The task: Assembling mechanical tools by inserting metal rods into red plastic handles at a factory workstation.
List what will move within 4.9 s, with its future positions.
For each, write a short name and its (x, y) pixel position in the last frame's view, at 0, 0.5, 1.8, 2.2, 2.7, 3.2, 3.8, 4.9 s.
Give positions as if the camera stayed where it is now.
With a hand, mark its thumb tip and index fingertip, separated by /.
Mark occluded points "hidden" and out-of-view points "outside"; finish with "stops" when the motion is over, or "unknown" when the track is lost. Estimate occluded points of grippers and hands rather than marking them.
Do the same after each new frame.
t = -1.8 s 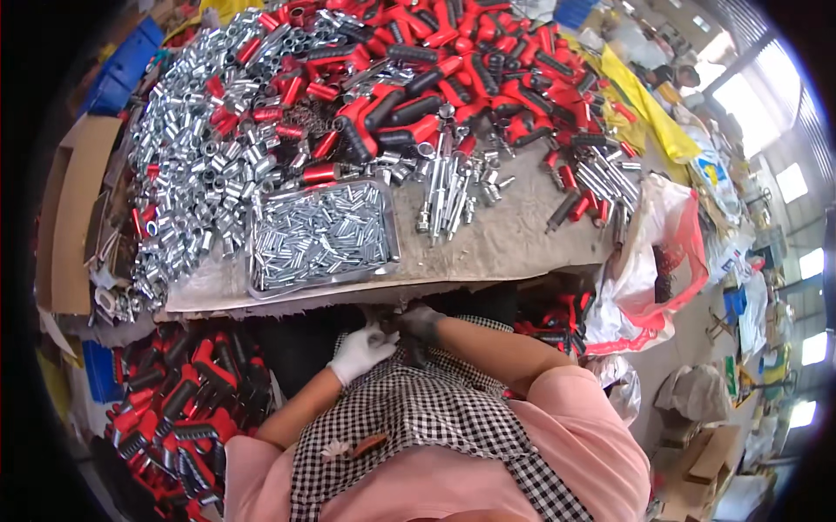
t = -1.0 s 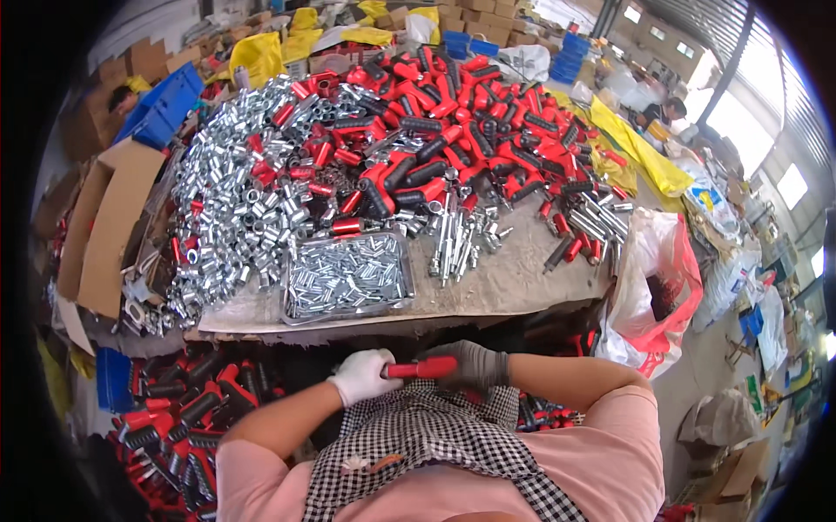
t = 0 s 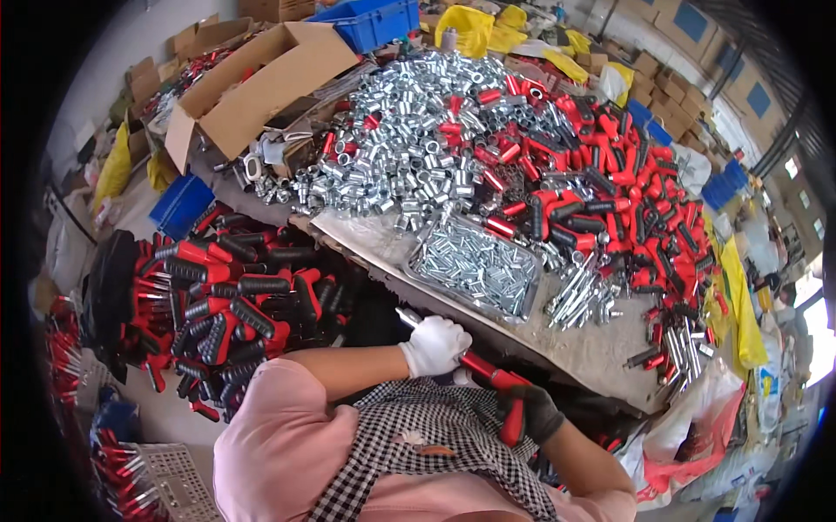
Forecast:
red and black pistol-grip handle: (513, 399) (501, 387) (574, 366) (585, 271) (561, 102) (573, 76) hidden hidden
red sleeve with steel shaft and spring: (468, 358) (457, 365) (474, 328) (475, 280) (440, 246) (429, 239) (426, 252) (457, 349)
left hand: (462, 358)/(454, 351) (452, 389)/(445, 379) (481, 345)/(473, 337) (487, 302)/(479, 303) (455, 269)/(443, 274) (443, 264)/(433, 258) (434, 277)/(425, 275) (460, 375)/(448, 369)
right hand: (501, 396)/(491, 378) (496, 402)/(486, 376) (591, 357)/(568, 350) (602, 265)/(577, 254) (566, 92)/(562, 94) (574, 79)/(570, 71) (627, 167)/(620, 164) (652, 251)/(654, 265)

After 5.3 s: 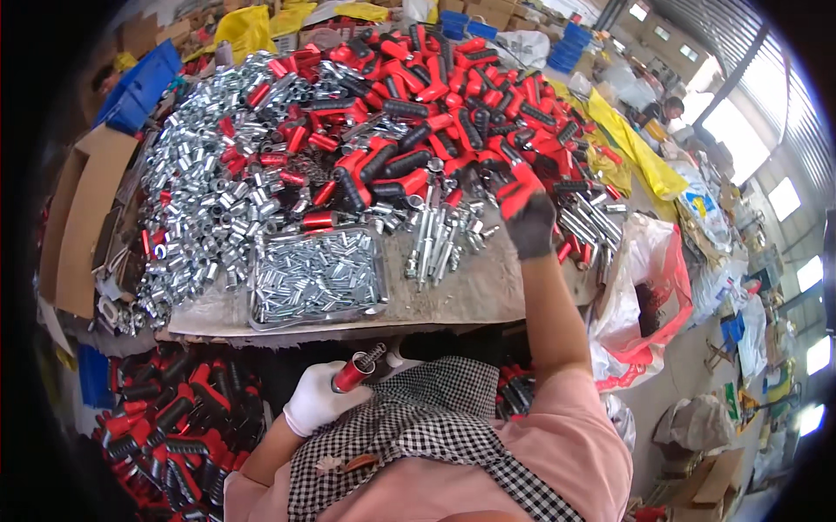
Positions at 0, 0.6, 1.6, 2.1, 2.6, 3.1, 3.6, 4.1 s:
red sleeve with steel shaft and spring: (353, 373) (351, 361) (368, 369) (375, 372) (390, 391) (389, 387) (416, 369) (421, 371)
red and black pistol-grip handle: (520, 188) (454, 342) (433, 396) (435, 391) (437, 374) (432, 375) (430, 384) (435, 388)
left hand: (368, 396)/(356, 389) (346, 367)/(332, 366) (352, 366)/(334, 359) (352, 370)/(340, 366) (372, 409)/(364, 401) (385, 403)/(383, 394) (408, 372)/(401, 363) (417, 384)/(415, 380)
right hand: (538, 190)/(523, 178) (448, 365)/(427, 330) (416, 377)/(401, 373) (419, 388)/(412, 371) (431, 392)/(419, 376) (438, 380)/(407, 368) (420, 375)/(417, 367) (421, 370)/(418, 368)

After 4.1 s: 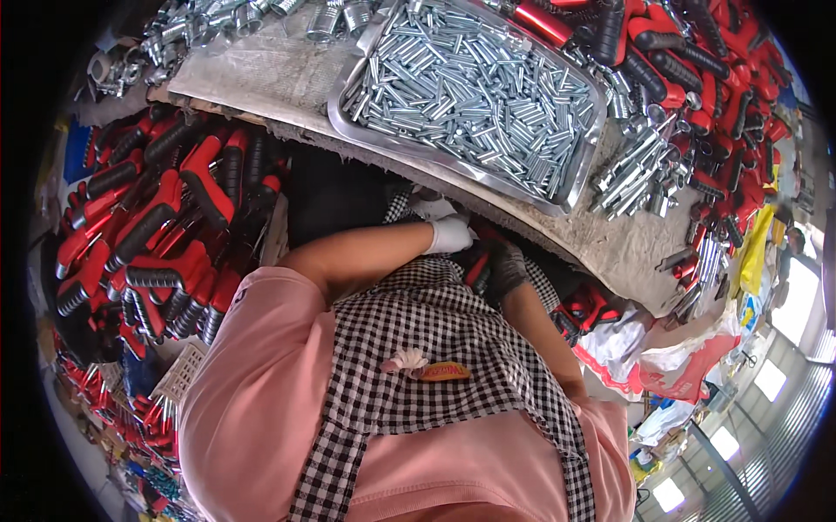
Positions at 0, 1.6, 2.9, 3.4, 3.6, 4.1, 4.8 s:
left hand: (466, 242)/(465, 233) (459, 226)/(480, 228) (521, 315)/(520, 307) (526, 297)/(523, 283) (538, 286)/(538, 275) (509, 282)/(516, 274) (580, 228)/(583, 212)
right hand: (483, 234)/(478, 227) (491, 278)/(491, 255) (580, 301)/(601, 294) (587, 304)/(591, 301) (595, 280)/(604, 270) (617, 174)/(607, 144) (547, 249)/(572, 217)

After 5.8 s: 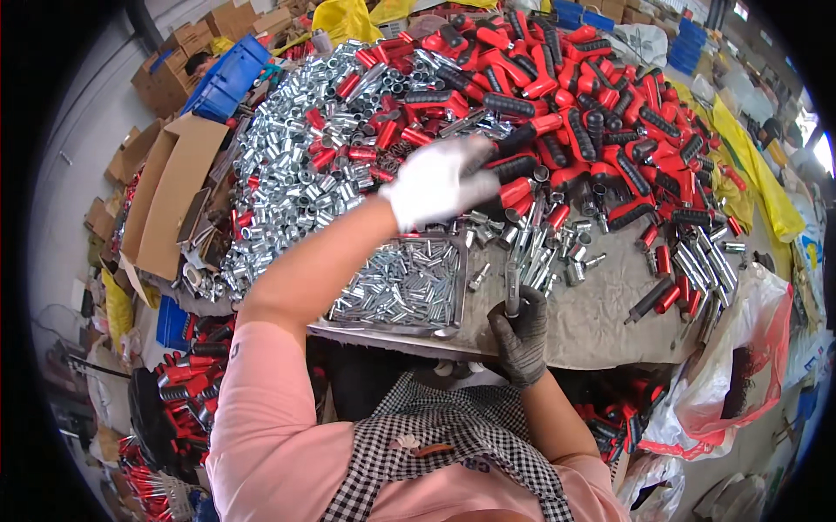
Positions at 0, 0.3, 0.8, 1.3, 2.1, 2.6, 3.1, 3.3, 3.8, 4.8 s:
silver metal tube: (512, 290) (492, 299) (480, 304) (452, 392) (533, 285) (533, 298) (518, 319) (520, 322) (521, 320) (523, 292)
thin steel rod: hidden hidden (453, 262) (447, 382) hidden hidden hidden hidden hidden hidden
left hand: (493, 191)/(483, 151) (456, 134)/(439, 133) (448, 270)/(454, 256) (459, 353)/(472, 365) (431, 378)/(433, 375) (360, 358)/(366, 367) (502, 280)/(506, 289) (485, 285)/(489, 293) (469, 308)/(470, 314) (359, 348)/(355, 346)
right hand: (492, 320)/(510, 290) (487, 319)/(494, 297) (480, 323)/(487, 292) (418, 392)/(415, 374) (530, 304)/(535, 290) (528, 317)/(532, 304) (518, 325)/(526, 315) (518, 328)/(525, 317) (522, 331)/(529, 315) (525, 310)/(528, 308)

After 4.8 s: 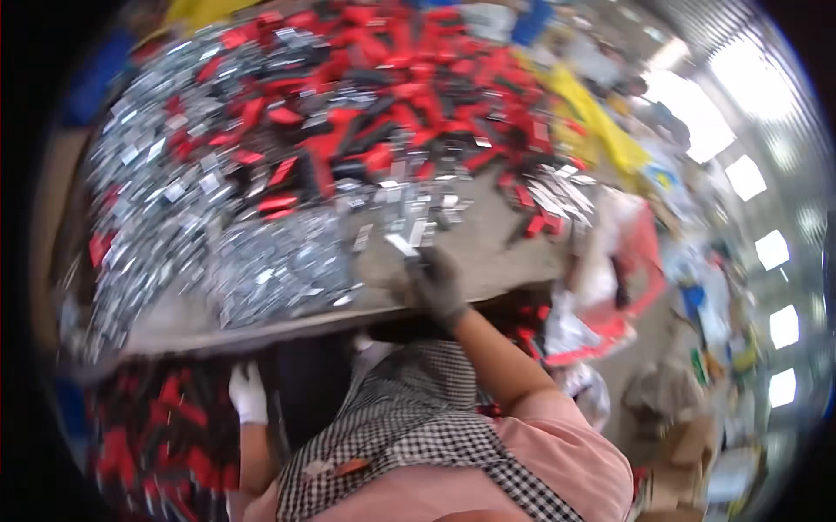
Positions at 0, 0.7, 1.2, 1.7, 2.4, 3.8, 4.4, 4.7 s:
silver metal tube: (404, 248) (379, 387) (366, 369) (370, 289) (365, 308) (399, 307) (385, 268) (394, 256)
thin steel rod: hidden hidden (382, 361) (403, 315) (397, 322) (421, 320) (405, 283) (415, 288)
left hand: (250, 364)/(245, 364) (396, 403)/(390, 366) (382, 373)/(376, 352) (255, 155)/(229, 150) (212, 180)/(205, 180) (295, 171)/(283, 148) (224, 175)/(223, 154) (242, 227)/(224, 193)
right hand: (410, 264)/(412, 262) (381, 410)/(351, 341) (380, 387)/(355, 328) (404, 321)/(370, 300) (400, 333)/(377, 316) (422, 328)/(404, 312) (400, 286)/(389, 279) (407, 278)/(400, 269)

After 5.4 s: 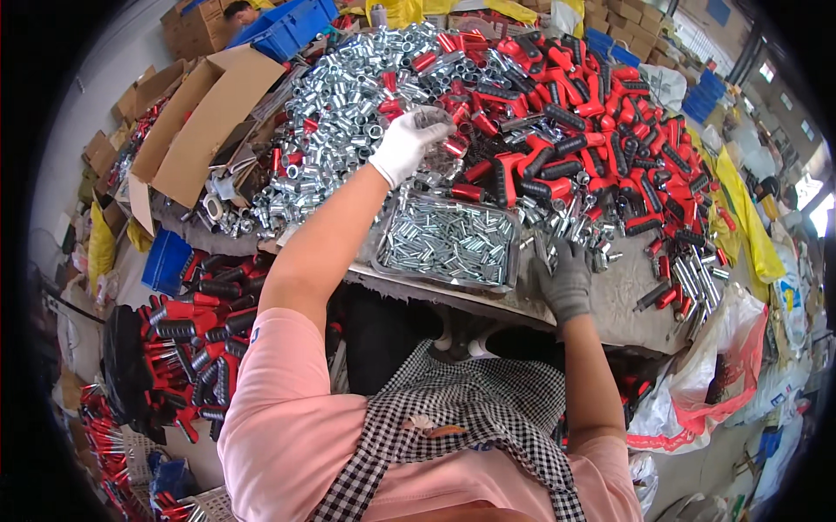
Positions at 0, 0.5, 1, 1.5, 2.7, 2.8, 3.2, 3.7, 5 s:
wire coil spring: (432, 119) (467, 127) (445, 161) (447, 161) (473, 194) (471, 190) (460, 186) (484, 192) (472, 216)
tangled bunch of coil springs: (441, 154) (479, 152) (479, 146) (482, 151) (474, 163) (469, 159) (459, 166) stops
left hand: (443, 126)/(447, 118) (473, 139)/(481, 125) (450, 175)/(449, 170) (459, 166)/(464, 167) (474, 211)/(477, 182) (474, 207)/(471, 182) (463, 191)/(456, 179) (461, 197)/(467, 183) (451, 239)/(459, 214)
right hand: (538, 260)/(558, 237) (492, 145)/(490, 140) (492, 162)/(510, 142) (486, 167)/(533, 149) (482, 195)/(488, 189) (485, 194)/(488, 187) (484, 195)/(483, 182) (479, 200)/(499, 173) (472, 260)/(481, 227)

